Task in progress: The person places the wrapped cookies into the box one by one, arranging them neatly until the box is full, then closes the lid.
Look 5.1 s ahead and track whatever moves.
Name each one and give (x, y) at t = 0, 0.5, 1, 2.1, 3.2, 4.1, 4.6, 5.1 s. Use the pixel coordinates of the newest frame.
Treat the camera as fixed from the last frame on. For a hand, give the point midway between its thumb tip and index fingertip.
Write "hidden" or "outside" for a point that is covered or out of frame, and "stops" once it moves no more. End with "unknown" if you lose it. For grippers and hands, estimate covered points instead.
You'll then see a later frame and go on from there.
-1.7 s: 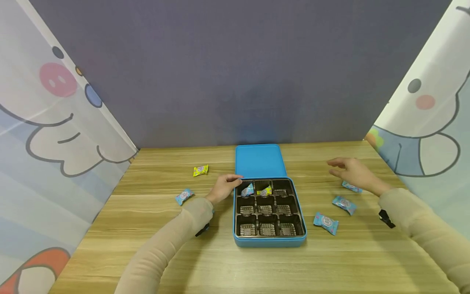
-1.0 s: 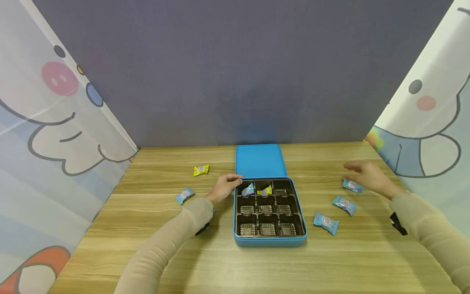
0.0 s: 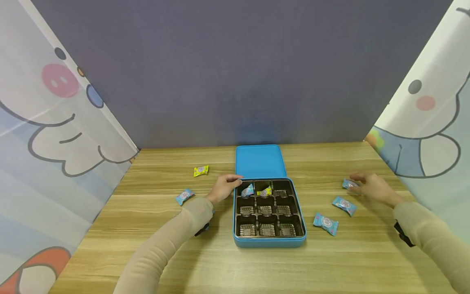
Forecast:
blue wrapped cookie: (352, 185) (351, 185) (351, 185) (350, 185) (344, 179) (331, 177) (323, 174) (318, 174)
right hand: (353, 184) (352, 186) (353, 187) (351, 187) (344, 181) (332, 179) (324, 176) (318, 176)

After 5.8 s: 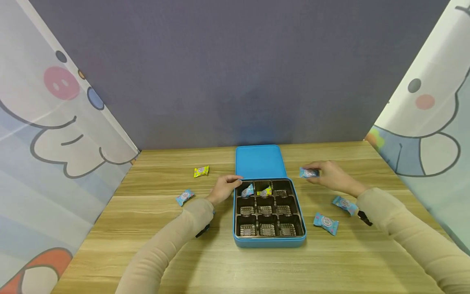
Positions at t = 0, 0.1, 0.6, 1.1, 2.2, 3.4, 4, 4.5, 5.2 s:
blue wrapped cookie: (309, 173) (308, 172) (303, 172) (297, 174) (287, 182) (282, 188) stops
right hand: (309, 175) (308, 175) (302, 175) (295, 177) (286, 186) (279, 192) (278, 190) (283, 183) (298, 180)

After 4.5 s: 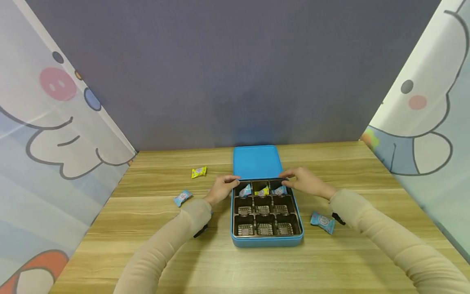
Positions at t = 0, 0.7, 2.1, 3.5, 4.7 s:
right hand: (281, 182) (296, 179) (329, 189) (346, 202) (344, 204)

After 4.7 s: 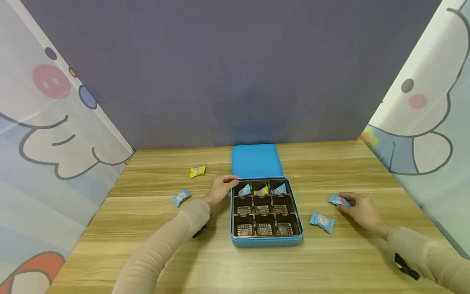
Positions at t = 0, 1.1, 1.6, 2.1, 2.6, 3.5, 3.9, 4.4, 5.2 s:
blue wrapped cookie: (339, 201) (339, 196) (338, 186) (333, 179) (325, 178) (306, 175) (299, 176) (295, 176) (280, 177)
right hand: (343, 204) (341, 197) (341, 188) (337, 181) (328, 180) (307, 176) (300, 178) (295, 178) (280, 180)

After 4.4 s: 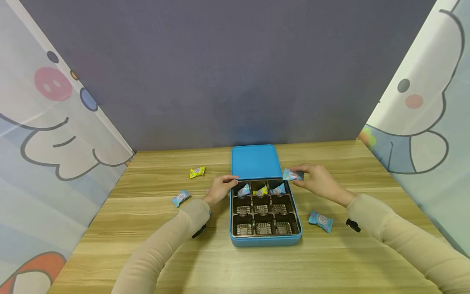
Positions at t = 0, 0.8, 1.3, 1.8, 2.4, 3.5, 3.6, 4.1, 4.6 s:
blue wrapped cookie: (293, 176) (279, 177) (271, 178) (263, 183) (255, 189) (248, 196) (247, 196) (244, 201) (244, 204)
right hand: (293, 177) (278, 179) (270, 181) (261, 187) (253, 193) (244, 200) (243, 201) (242, 205) (240, 208)

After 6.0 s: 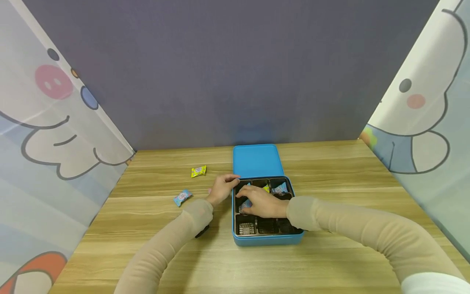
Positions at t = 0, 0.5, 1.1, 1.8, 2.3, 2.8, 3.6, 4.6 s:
right hand: (238, 207) (239, 205) (245, 201) (264, 197) (285, 192) (300, 193) (320, 207) (322, 222)

